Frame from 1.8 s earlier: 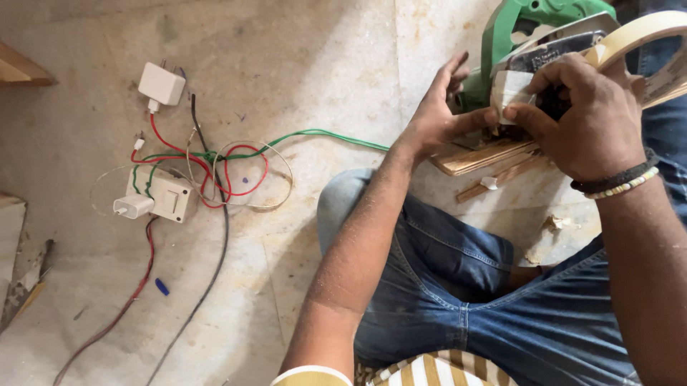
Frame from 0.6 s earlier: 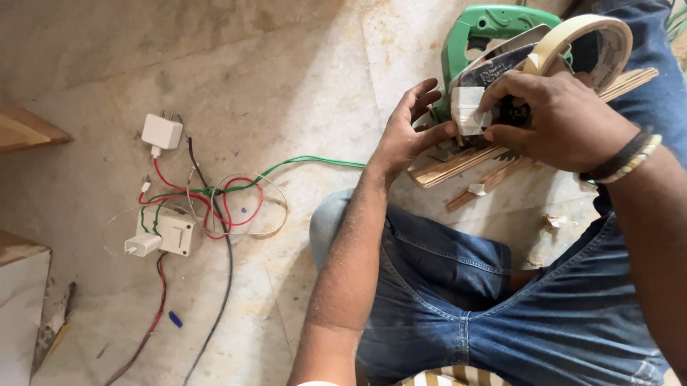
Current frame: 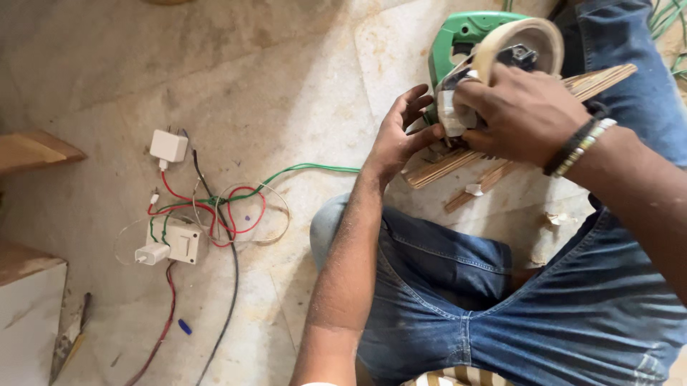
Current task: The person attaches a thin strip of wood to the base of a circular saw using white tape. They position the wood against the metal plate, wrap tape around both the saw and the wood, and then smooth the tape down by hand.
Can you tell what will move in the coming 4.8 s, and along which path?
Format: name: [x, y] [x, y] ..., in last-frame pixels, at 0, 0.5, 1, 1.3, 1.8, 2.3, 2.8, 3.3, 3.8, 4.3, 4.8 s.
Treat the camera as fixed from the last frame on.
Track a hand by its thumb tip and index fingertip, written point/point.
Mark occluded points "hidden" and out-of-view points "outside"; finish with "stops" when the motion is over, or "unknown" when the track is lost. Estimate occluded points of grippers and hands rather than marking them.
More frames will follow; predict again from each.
roll of masking tape: [520, 59] [527, 203] [422, 203] [395, 201] [395, 169] [401, 175] [409, 138] [412, 131] [409, 135] [405, 135] [454, 244]
left hand: [443, 132]/[423, 85] [411, 116]/[404, 104] [448, 192]/[443, 138] [429, 198]/[468, 108] [431, 167]/[472, 98] [429, 169]/[461, 111] [392, 95]/[417, 74] [407, 91]/[435, 77] [404, 95]/[431, 82] [399, 96]/[422, 90] [445, 215]/[455, 184]
right hand: [469, 135]/[473, 101] [559, 216]/[521, 199] [494, 191]/[465, 147] [482, 166]/[453, 138] [467, 161]/[450, 133] [454, 172]/[460, 130] [484, 145]/[464, 109] [484, 156]/[487, 95] [450, 156]/[456, 86] [459, 159]/[465, 99] [503, 260]/[475, 235]

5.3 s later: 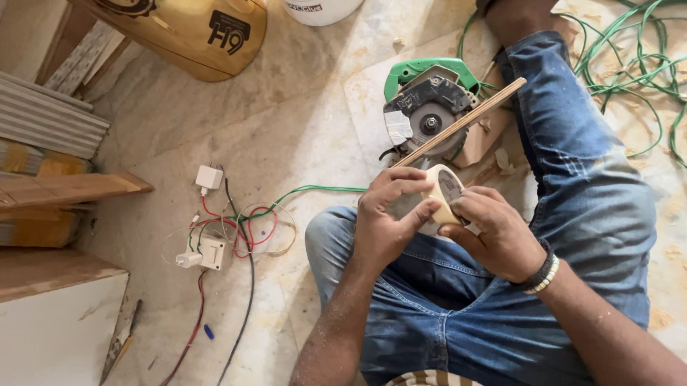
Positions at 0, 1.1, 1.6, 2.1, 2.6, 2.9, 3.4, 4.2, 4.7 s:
roll of masking tape: [445, 196] [469, 211] [522, 171] [517, 169] [511, 166] [509, 165] [508, 167] [501, 167] [499, 169]
torn strip of white tape: hidden [456, 198] [387, 129] [381, 104] [387, 105] [384, 100] [387, 104] [376, 89] [386, 101]
left hand: [436, 203]/[429, 183] [441, 204]/[440, 204] [379, 126]/[362, 124] [392, 104]/[372, 90] [400, 111]/[380, 92] [399, 109]/[376, 83] [403, 116]/[382, 86] [403, 115]/[369, 71] [369, 95]/[377, 90]
right hand: [441, 233]/[451, 214] [494, 181]/[471, 184] [554, 149]/[530, 145] [540, 145]/[521, 144] [529, 144]/[513, 142] [526, 144]/[511, 143] [521, 145]/[509, 144] [511, 147]/[500, 144] [507, 151]/[497, 149]

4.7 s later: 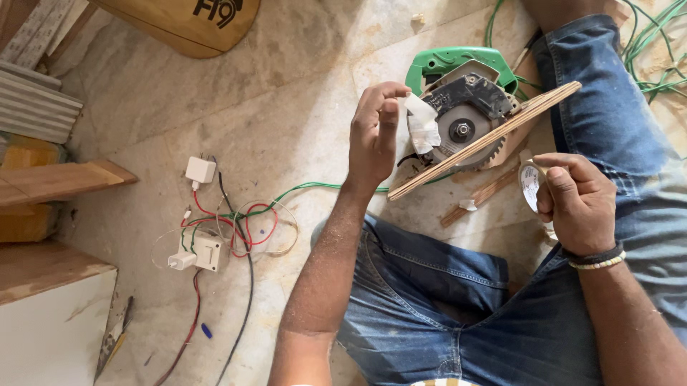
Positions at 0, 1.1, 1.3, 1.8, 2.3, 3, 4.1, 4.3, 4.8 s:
roll of masking tape: [539, 187] [534, 186] [533, 186] [529, 187] [588, 138] [590, 53] [584, 60] stops
torn strip of white tape: [419, 107] [408, 96] [408, 95] [408, 98] [402, 102] [407, 113] [410, 117] [409, 116] [416, 115]
left hand: [400, 101]/[406, 91] [422, 105]/[405, 83] [423, 105]/[405, 81] [426, 108]/[383, 50] [411, 111]/[378, 92] [431, 135]/[384, 95] [418, 127]/[413, 99] [416, 126]/[412, 99] [427, 103]/[417, 104]
right hand: [552, 167]/[538, 162] [544, 170]/[531, 162] [543, 170]/[530, 163] [534, 172]/[522, 165] [608, 116]/[597, 113] [579, 59]/[586, 39] stops

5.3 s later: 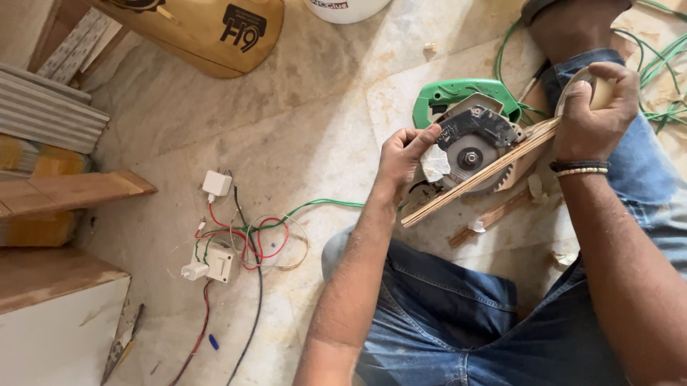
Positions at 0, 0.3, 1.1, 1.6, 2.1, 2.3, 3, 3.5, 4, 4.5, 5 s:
left hand: [433, 130]/[432, 137] [412, 130]/[426, 138] [429, 183]/[413, 129] [431, 147]/[419, 131] [422, 134]/[424, 139] [426, 133]/[425, 139] [433, 156]/[413, 124] [480, 198]/[431, 139] [460, 159]/[419, 119] [450, 156]/[423, 125] [444, 167]/[416, 129]

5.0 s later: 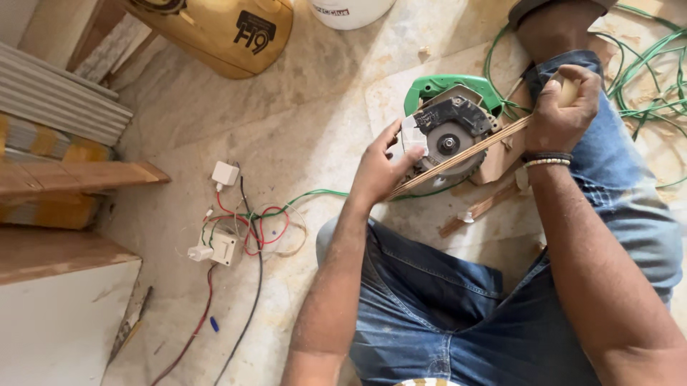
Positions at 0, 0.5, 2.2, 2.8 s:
green circular saw with plywood base: [450, 131] [470, 121] [430, 138] [435, 106]
roll of masking tape: [564, 90] [573, 83] hidden [314, 275]
left hand: [424, 150]/[403, 118] [432, 203]/[404, 156] unknown
right hand: [556, 87]/[563, 72] [577, 75]/[581, 60] [527, 204]/[530, 141] [496, 128]/[514, 113]

